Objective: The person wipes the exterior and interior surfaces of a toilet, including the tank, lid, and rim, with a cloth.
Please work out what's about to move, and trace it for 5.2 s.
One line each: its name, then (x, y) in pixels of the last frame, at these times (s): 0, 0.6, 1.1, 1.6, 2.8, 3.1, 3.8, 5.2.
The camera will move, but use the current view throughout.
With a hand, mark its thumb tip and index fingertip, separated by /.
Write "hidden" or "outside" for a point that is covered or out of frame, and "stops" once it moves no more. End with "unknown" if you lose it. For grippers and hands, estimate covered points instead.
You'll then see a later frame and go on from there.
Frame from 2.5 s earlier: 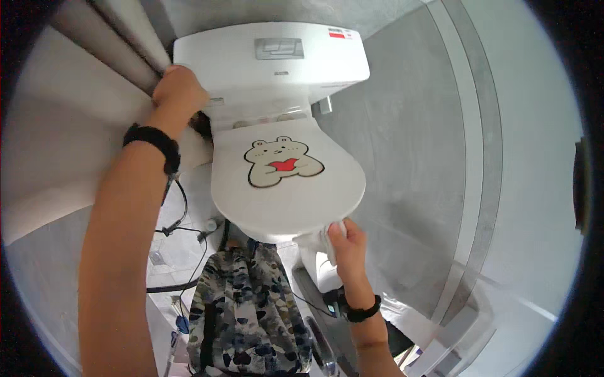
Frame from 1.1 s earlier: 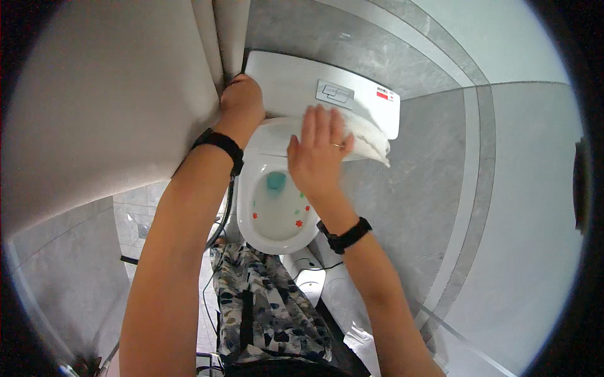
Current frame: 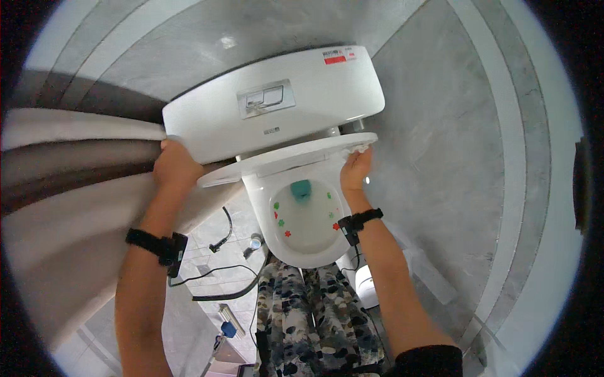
white toilet lid with bear sticker: (288, 156) (289, 150) (279, 130) (300, 128) (307, 113) (282, 116) (276, 117) (289, 110)
white cloth: (357, 150) (356, 151) (345, 112) hidden (208, 125) (326, 89) (307, 74) (298, 100)
left hand: (195, 165)/(170, 146) (188, 161)/(169, 145) (209, 130)/(190, 120) (255, 255)/(240, 239) (198, 168)/(178, 134) (172, 123)/(169, 112) (157, 132)/(169, 108) (161, 118)/(165, 107)
right hand: (355, 149)/(362, 138) (349, 151)/(358, 135) (356, 113)/(349, 90) (210, 154)/(209, 144) (226, 156)/(216, 144) (323, 92)/(335, 74) (287, 98)/(292, 66) (286, 119)/(308, 102)

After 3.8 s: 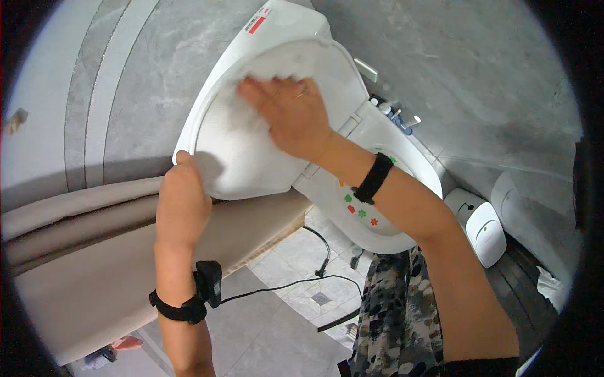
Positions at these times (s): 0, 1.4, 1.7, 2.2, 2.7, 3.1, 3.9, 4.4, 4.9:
white toilet lid with bear sticker: (269, 127) (273, 116) (276, 115) (276, 114) (274, 110) (267, 115) (273, 109) (280, 109) (269, 115)
white cloth: (264, 80) (294, 101) (333, 101) (312, 54) (355, 93) (361, 100) (227, 169) (292, 173) (286, 172)
left hand: (190, 186)/(188, 166) (186, 175)/(183, 167) (187, 173)/(183, 163) (181, 177)/(178, 167) (187, 179)/(182, 167) (188, 176)/(179, 165) (182, 178)/(174, 168) (187, 172)/(180, 161) (184, 174)/(177, 164)
right hand: (268, 108)/(245, 84) (295, 123)/(304, 97) (287, 120)/(302, 95) (274, 106)/(276, 70) (331, 99)/(351, 83) (352, 98)/(351, 95) (216, 181)/(251, 157) (273, 173)/(288, 157) (274, 182)/(299, 159)

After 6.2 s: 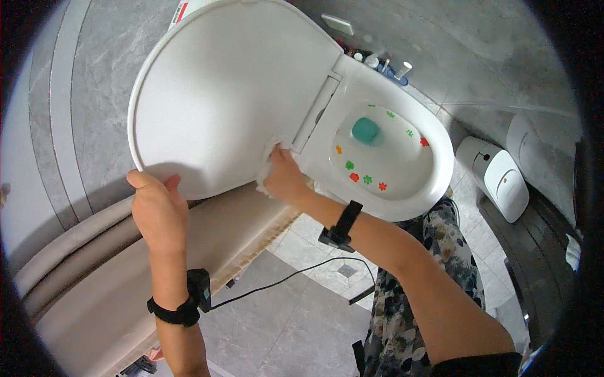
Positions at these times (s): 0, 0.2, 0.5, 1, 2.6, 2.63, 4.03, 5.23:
white cloth: (269, 162) (254, 168) (267, 159) (250, 171) (310, 77) (301, 92) (314, 168) (386, 89)
right hand: (264, 178)/(272, 144) (256, 187)/(257, 152) (267, 178)/(273, 141) (258, 185)/(261, 148) (288, 99)/(306, 75) (281, 114)/(303, 83) (322, 184)/(308, 173) (402, 112)/(386, 89)

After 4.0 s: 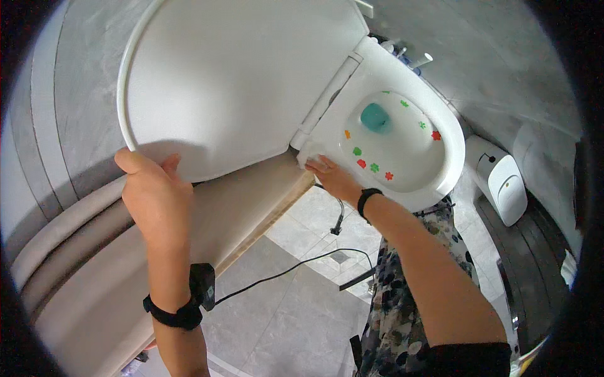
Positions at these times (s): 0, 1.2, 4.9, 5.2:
white cloth: (311, 156) (392, 81) (365, 59) (403, 67)
left hand: (168, 156)/(140, 156) (159, 168)/(139, 166) unknown
right hand: (319, 172)/(305, 160) (406, 106)/(392, 81) (378, 82)/(369, 56) (409, 94)/(416, 73)

